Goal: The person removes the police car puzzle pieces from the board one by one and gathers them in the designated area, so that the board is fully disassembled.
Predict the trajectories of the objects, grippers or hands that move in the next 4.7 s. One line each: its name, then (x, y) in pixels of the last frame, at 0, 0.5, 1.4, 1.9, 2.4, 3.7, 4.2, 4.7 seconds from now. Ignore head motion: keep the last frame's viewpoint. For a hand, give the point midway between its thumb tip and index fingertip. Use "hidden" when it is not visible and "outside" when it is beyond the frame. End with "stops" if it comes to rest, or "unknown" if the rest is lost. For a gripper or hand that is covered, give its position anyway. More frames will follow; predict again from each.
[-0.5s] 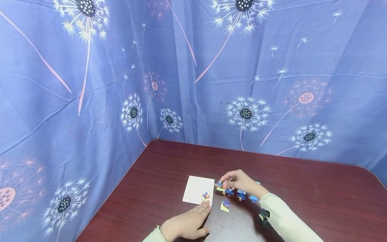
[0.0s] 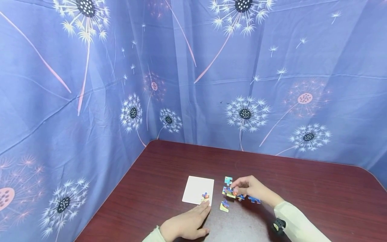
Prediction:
blue, red and yellow puzzle edge piece: (232, 193) (237, 205) (238, 210) stops
left hand: (212, 219) (212, 219) (212, 220) (212, 220) (212, 220) (202, 197) (193, 186) (191, 187)
right hand: (234, 189) (241, 200) (243, 206) (244, 206) (242, 207) (234, 192) (220, 188) (208, 193)

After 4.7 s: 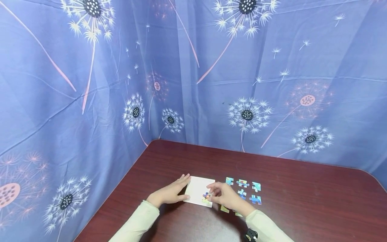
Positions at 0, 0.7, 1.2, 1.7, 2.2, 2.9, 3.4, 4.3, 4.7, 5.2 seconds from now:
blue, orange and yellow puzzle corner piece: (206, 198) (207, 197) (206, 197) (207, 197) (207, 197) (213, 194) (223, 191) (248, 201) (255, 210) (256, 214)
right hand: (209, 194) (209, 199) (210, 201) (210, 196) (210, 194) (214, 190) (225, 188) (251, 197) (259, 205) (260, 209)

